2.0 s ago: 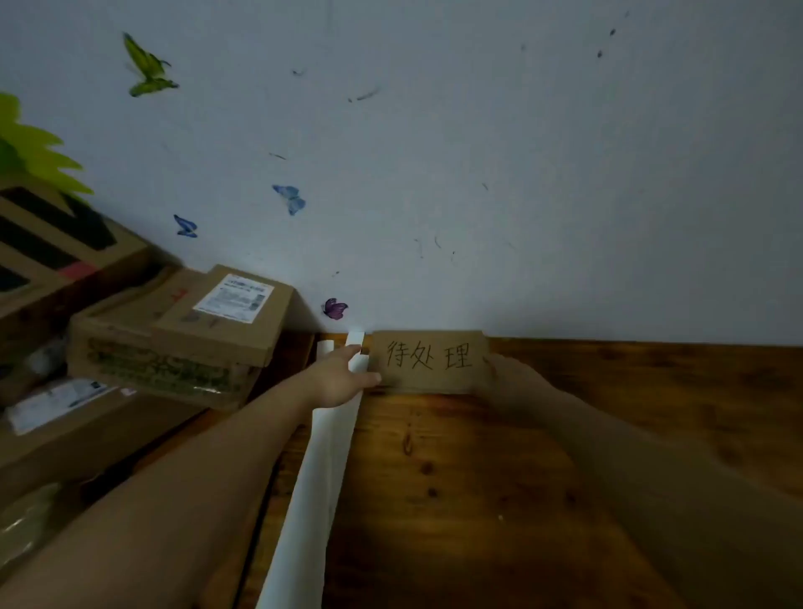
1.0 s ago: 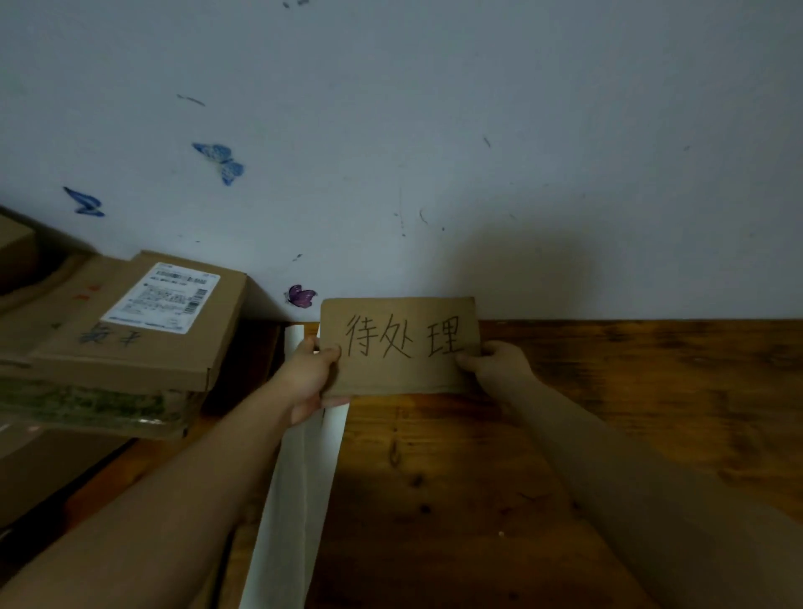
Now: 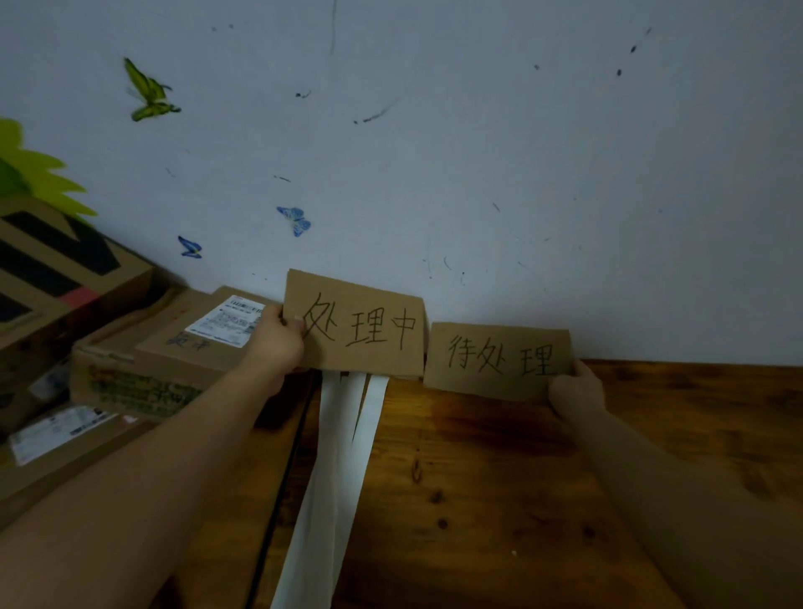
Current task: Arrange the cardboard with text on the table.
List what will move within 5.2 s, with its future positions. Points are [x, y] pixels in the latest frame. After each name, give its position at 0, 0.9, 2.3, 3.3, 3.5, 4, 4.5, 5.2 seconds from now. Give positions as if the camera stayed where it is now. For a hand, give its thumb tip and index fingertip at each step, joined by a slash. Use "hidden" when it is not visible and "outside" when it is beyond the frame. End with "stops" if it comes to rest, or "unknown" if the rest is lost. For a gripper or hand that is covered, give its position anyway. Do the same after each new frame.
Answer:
cardboard sign 待处理: [498, 362] [436, 384] hidden hidden hidden [396, 376] stops
cardboard sign 处理中: [356, 325] [347, 337] [635, 408] [616, 392] stops
cardboard sign 已完成: hidden hidden [481, 369] [510, 383] [567, 388] [797, 398] outside [798, 394]
left hand: [295, 312]/[295, 307] [291, 321]/[291, 319] [428, 377]/[411, 365] [446, 387]/[434, 375] [486, 388]/[486, 379] [552, 367]/[536, 354] [648, 389]/[625, 377] [654, 388]/[632, 378]
right hand: [555, 390]/[554, 360] [472, 413]/[475, 387] [696, 413]/[700, 406] [585, 384]/[575, 388] [631, 395]/[625, 378] outside outside outside/[788, 392]

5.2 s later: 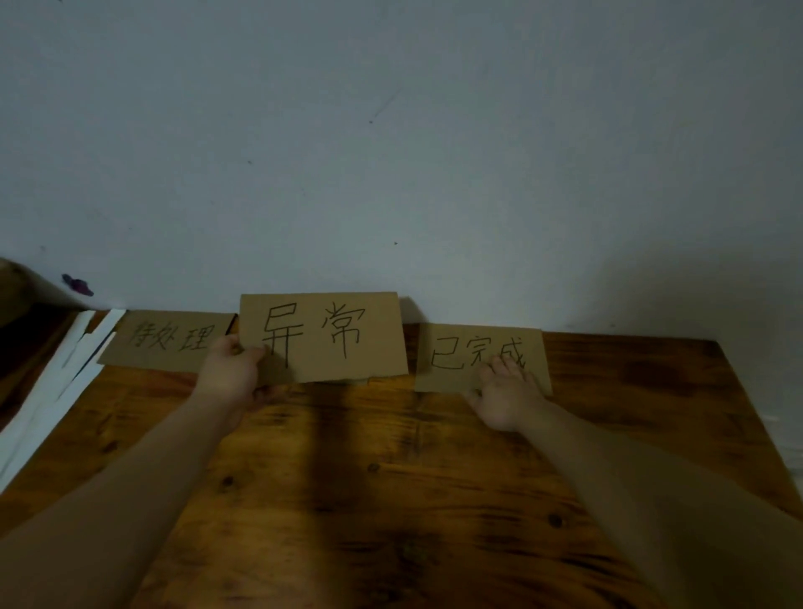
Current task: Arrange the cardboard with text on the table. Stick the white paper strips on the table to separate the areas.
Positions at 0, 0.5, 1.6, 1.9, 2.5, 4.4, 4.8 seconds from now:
cardboard sign 异常: [322, 337] [440, 362] [636, 379] [640, 370] [655, 360] stops
left hand: [261, 347]/[256, 337] [363, 387]/[358, 340] [618, 405]/[609, 365] [622, 392]/[598, 347] [203, 506]/[169, 441] outside outside
right hand: [461, 387]/[479, 356] [492, 390]/[539, 342] [702, 407]/[701, 375] [693, 391]/[701, 363] [356, 453]/[382, 393] outside outside

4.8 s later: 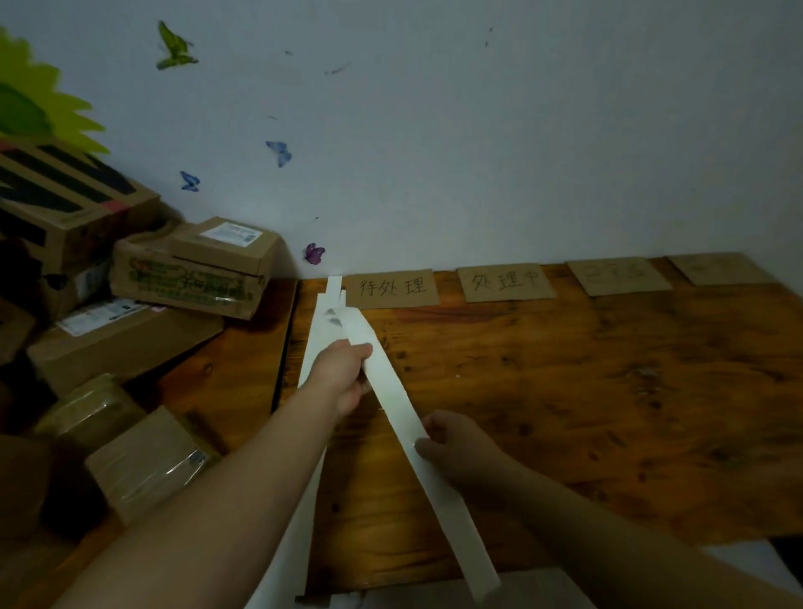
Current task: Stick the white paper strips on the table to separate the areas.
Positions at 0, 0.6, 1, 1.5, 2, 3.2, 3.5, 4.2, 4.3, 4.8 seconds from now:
white paper strip: [408, 427] [515, 384] [490, 373] [479, 389] [489, 395] stops
white paper strip: hidden hidden hidden hidden hidden [309, 465] [304, 458] [484, 448] [528, 434] [640, 370]
left hand: [373, 349]/[369, 342] [492, 279]/[485, 273] [481, 320]/[459, 291] [471, 356]/[472, 325] [454, 352]/[436, 318] [303, 468]/[303, 464] [291, 438]/[293, 441] [450, 344]/[453, 335] [501, 337]/[499, 324] [610, 283]/[600, 263]
right hand: [412, 438]/[410, 431] [531, 399]/[525, 393] [520, 395]/[520, 364] [495, 428]/[484, 403] [488, 416]/[476, 394] [311, 483]/[330, 467] [299, 451]/[314, 442] [477, 447]/[478, 444] [529, 440]/[529, 438] [665, 399]/[653, 389]

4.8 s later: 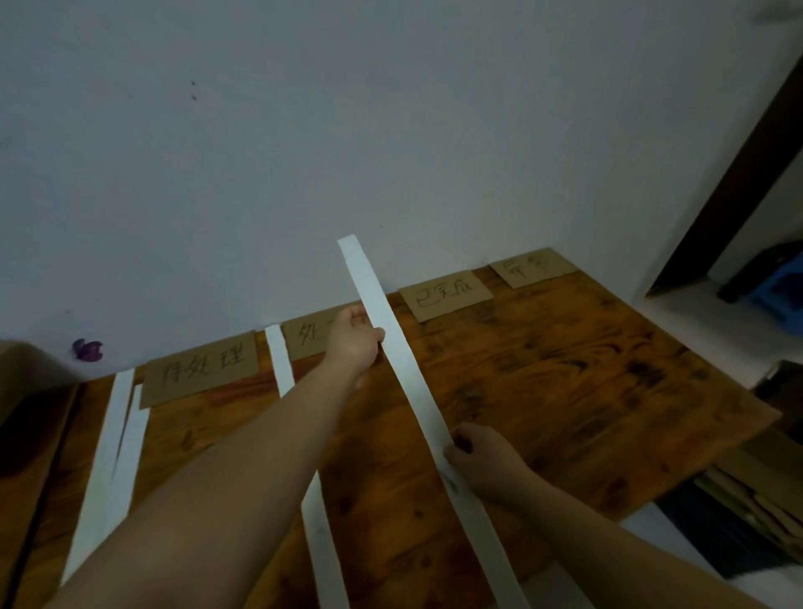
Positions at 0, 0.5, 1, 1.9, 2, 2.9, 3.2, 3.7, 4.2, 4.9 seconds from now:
white paper strip: [427, 414] [449, 389] [452, 391] [434, 381] stops
white paper strip: [98, 483] [98, 483] [98, 483] [98, 483] [98, 483] [94, 602] outside outside outside [518, 442]
left hand: [379, 331]/[370, 309] [413, 340]/[406, 326] [430, 362]/[421, 340] [172, 511]/[134, 481] [94, 592]/[53, 555] outside outside outside [69, 526]/[78, 499] [468, 324]/[456, 304]
right hand: [444, 445]/[442, 432] [467, 403]/[458, 384] [483, 428]/[460, 408] [276, 473]/[276, 443] [220, 517]/[230, 479] outside outside outside outside [531, 458]/[528, 455]

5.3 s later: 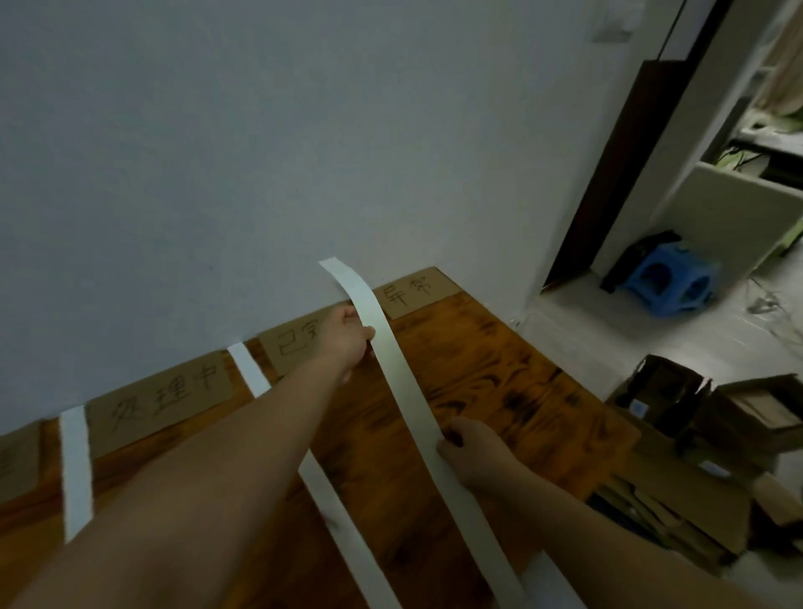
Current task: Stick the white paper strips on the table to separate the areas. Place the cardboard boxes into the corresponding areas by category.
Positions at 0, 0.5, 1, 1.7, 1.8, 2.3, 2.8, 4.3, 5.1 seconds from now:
white paper strip: [424, 427] [454, 370] [448, 378] [476, 426] stops
left hand: [370, 330]/[364, 314] [405, 338]/[382, 320] [416, 366]/[404, 343] [90, 571]/[28, 550] outside outside outside unknown
right hand: [434, 437]/[432, 428] [469, 388]/[457, 383] [469, 412]/[448, 395] [237, 489]/[229, 453] [138, 565]/[136, 514] outside outside unknown

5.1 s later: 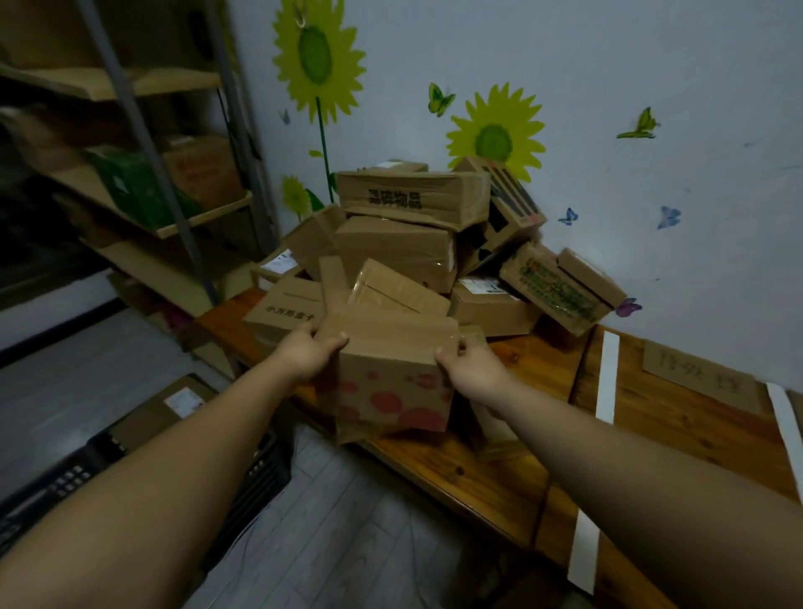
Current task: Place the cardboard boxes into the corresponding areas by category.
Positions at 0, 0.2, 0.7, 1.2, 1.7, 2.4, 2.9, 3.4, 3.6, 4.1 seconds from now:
cardboard box with red dots: [389, 370] [391, 365] [413, 398] [453, 434] [583, 437] outside hidden hidden outside outside
left hand: [348, 332]/[323, 328] [346, 333]/[321, 334] [367, 367]/[347, 376] [427, 446]/[399, 436] [548, 499]/[528, 446] outside unknown
right hand: [436, 344]/[450, 341] [444, 343]/[458, 338] [470, 380]/[489, 376] [553, 468]/[566, 444] outside/[785, 525] unknown

